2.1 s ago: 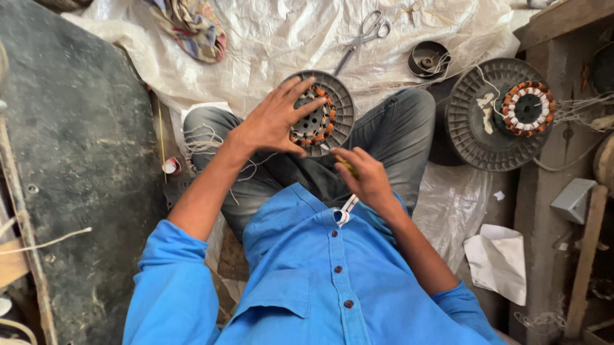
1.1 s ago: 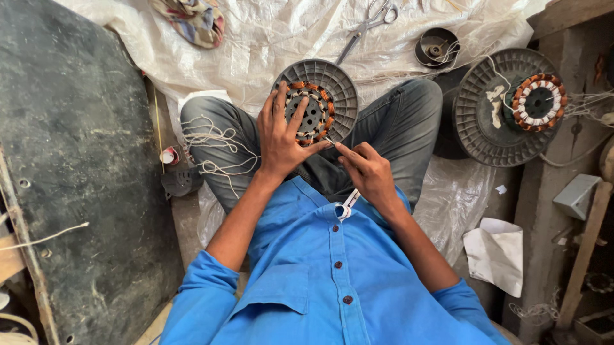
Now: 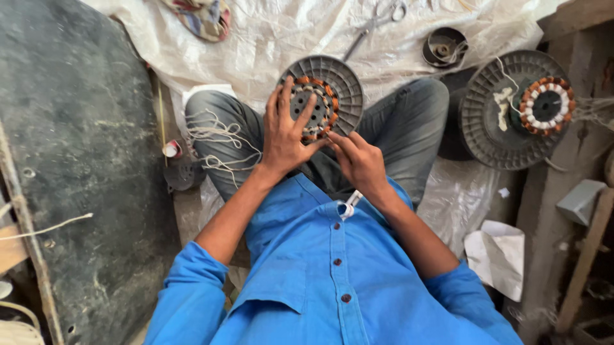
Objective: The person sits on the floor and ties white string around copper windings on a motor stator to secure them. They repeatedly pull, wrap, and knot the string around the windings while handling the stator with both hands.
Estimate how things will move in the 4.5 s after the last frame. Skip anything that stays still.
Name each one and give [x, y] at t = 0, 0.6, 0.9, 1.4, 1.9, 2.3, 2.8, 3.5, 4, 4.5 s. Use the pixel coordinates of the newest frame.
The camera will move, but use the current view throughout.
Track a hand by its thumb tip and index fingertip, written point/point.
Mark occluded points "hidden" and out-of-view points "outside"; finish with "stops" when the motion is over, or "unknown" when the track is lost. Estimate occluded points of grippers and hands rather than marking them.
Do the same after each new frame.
yellow-handled screwdriver: [337, 145] [334, 142] [340, 151] [338, 154] [337, 147] [337, 148] [339, 149] [497, 120] [483, 130] [483, 130]
long white string: [223, 139] [223, 139] [223, 139] [223, 139] [223, 139] [223, 139] [223, 139] [223, 139] [230, 142] [226, 154]
left hand: [330, 141]/[315, 96] [329, 141]/[320, 103] [327, 142]/[321, 103] [327, 142]/[319, 103] [326, 141]/[321, 104] [328, 141]/[322, 106] [328, 140]/[320, 104] [324, 143]/[307, 97] [239, 143]/[235, 133] [274, 179]/[271, 174]
right hand: [333, 149]/[330, 135] [332, 147]/[328, 136] [329, 147]/[334, 139] [333, 156]/[333, 139] [332, 148]/[329, 131] [334, 146]/[327, 132] [328, 144]/[334, 136] [488, 119]/[499, 116] [351, 162]/[354, 155] [278, 180]/[276, 174]

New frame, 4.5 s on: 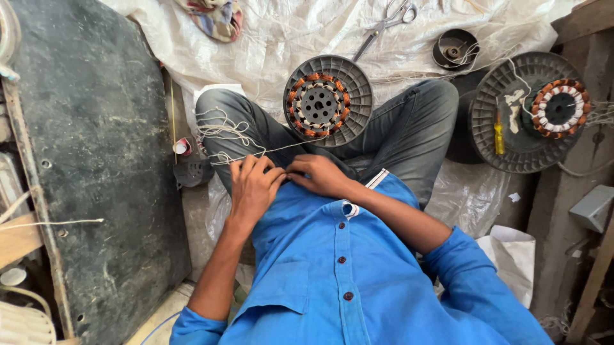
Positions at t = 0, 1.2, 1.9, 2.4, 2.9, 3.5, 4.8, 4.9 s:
long white string: [240, 149] [278, 148] [279, 149] [256, 144] [250, 140] [241, 138] [253, 142] [254, 142]
left hand: [285, 176]/[282, 171] [343, 177]/[338, 168] [333, 173]/[331, 170] [334, 145]/[315, 115] [331, 141]/[319, 118] [322, 137]/[316, 112] [342, 152]/[336, 135] [344, 147]/[337, 139]
right hand: [288, 178]/[287, 172] [347, 168]/[338, 155] [346, 173]/[345, 162] [353, 126]/[353, 123] [344, 117]/[343, 112] [333, 109]/[333, 106] [336, 117]/[328, 116] [335, 120]/[328, 117]

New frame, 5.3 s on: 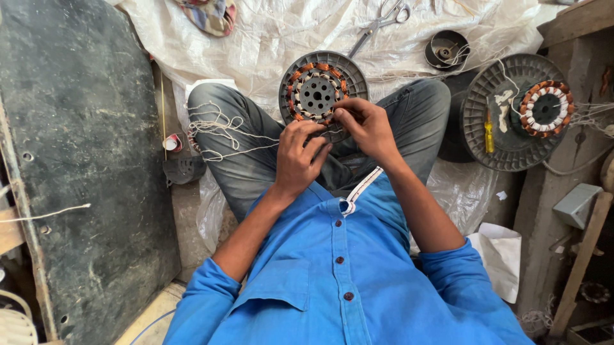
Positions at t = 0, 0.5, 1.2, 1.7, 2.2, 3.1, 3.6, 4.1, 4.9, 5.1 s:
long white string: [251, 135] [253, 135] [268, 134] [291, 164] [295, 152] [315, 144] [312, 140] [314, 135] [339, 133] [341, 134]
left hand: [329, 146]/[324, 140] [340, 144]/[337, 132] [320, 144]/[321, 133] [339, 183]/[346, 179] [303, 165]/[314, 159] [317, 170]/[312, 166] [309, 160]/[303, 156] [313, 153]/[303, 150] [303, 150]/[294, 149] [300, 149]/[292, 148]
right hand: [339, 110]/[334, 105] [326, 116]/[328, 114] [312, 196]/[306, 165] [321, 182]/[320, 162] [430, 146]/[427, 147] [349, 135]/[355, 131] [450, 153]/[459, 150] [379, 131]/[379, 129] [414, 111]/[420, 112] [414, 107]/[421, 107]

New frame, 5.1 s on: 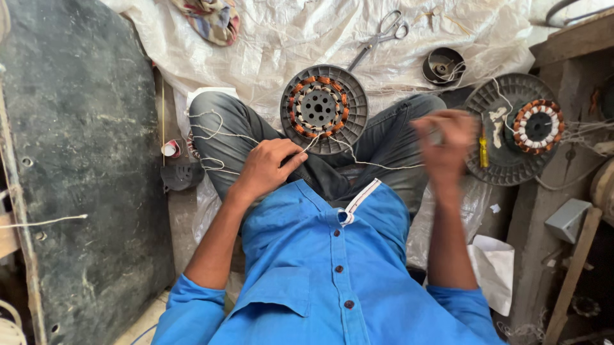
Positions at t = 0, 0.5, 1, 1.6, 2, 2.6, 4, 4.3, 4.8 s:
yellow-handled screwdriver: [483, 146] [483, 146] [483, 146] [483, 146] [483, 146] [483, 146] [483, 146] [478, 152] [484, 123]
long white string: [345, 145] [368, 127] [406, 155] [389, 162] [391, 140] [413, 161] [384, 173] [384, 169] [320, 166]
left hand: [305, 158]/[297, 156] [301, 153]/[294, 150] [319, 162]/[314, 158] [313, 155]/[308, 152] [305, 154]/[301, 150] [310, 158]/[305, 155] [319, 173]/[319, 155] [303, 173]/[303, 163] [245, 169]/[227, 170]
right hand: [417, 121]/[424, 122] [455, 126]/[453, 128] [339, 147]/[346, 139] [410, 139]/[422, 130] [408, 143]/[415, 142] [339, 144]/[343, 139] [330, 236]/[332, 229] [464, 137]/[465, 138] [473, 145]/[480, 143]

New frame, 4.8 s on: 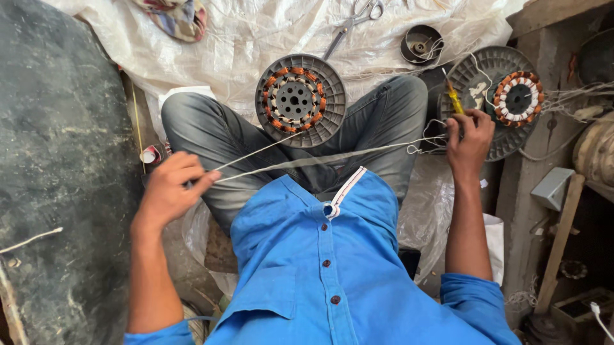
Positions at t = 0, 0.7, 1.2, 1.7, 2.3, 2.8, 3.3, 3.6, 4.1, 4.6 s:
yellow-handled screwdriver: [454, 98] [317, 50] stops
long white string: [288, 165] [188, 207] [230, 185] [244, 187] [259, 193] [218, 186] stops
copper stator with white insulation: [518, 99] [518, 99] [518, 99] [524, 98] [542, 116] [591, 87] [605, 88] outside outside outside
large grey ribbed spool: [489, 103] [489, 103] [489, 103] [493, 102] [499, 115] [538, 76] [557, 72] [536, 19] outside outside
left hand: [218, 176]/[199, 179] outside [174, 166]/[157, 148] [228, 158]/[222, 150] [269, 152]/[265, 143] [317, 130]/[313, 116] [418, 73]/[405, 14] [459, 53]/outside outside outside
right hand: [447, 120]/[454, 117] [412, 179]/[410, 173] [472, 188]/[467, 180] [528, 95]/[526, 99] [538, 118]/[546, 106] [584, 87]/[593, 70] [570, 98]/[613, 72] [585, 39]/[591, 12] outside outside

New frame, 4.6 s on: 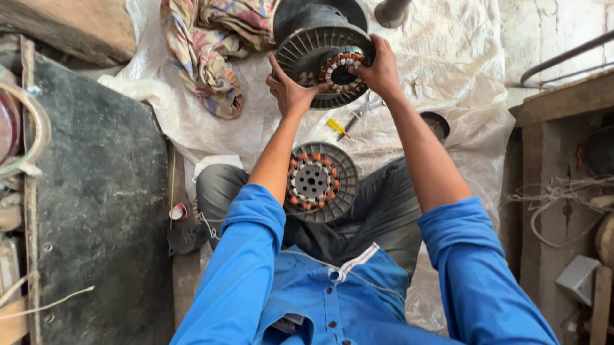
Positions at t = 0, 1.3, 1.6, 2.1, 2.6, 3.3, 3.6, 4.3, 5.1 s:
copper-wound motor stator: [311, 181] [316, 189] [317, 189] [317, 189] [306, 198] [310, 200] [308, 204] [303, 211] [304, 222]
small grey ribbed spool: [319, 182] [324, 191] [318, 196] stops
long white string: [297, 254] [297, 254] [248, 274] [262, 305] [243, 295] [249, 300] [248, 306] [447, 261] [372, 286]
left hand: [326, 81]/[267, 48] [308, 120]/[301, 113] [300, 251]/[292, 238] [320, 312]/[317, 302] [309, 259]/[309, 243] [314, 247]/[313, 238] [316, 249]/[308, 240] [310, 248]/[306, 245] [284, 297]/[272, 293]
right hand: [351, 68]/[371, 32] [357, 171]/[353, 161] [377, 203]/[372, 206] [322, 259]/[315, 253] [316, 265]/[312, 258] [311, 271]/[308, 265] [310, 279]/[306, 274] [568, 290]/[544, 287] [473, 249]/[479, 246]

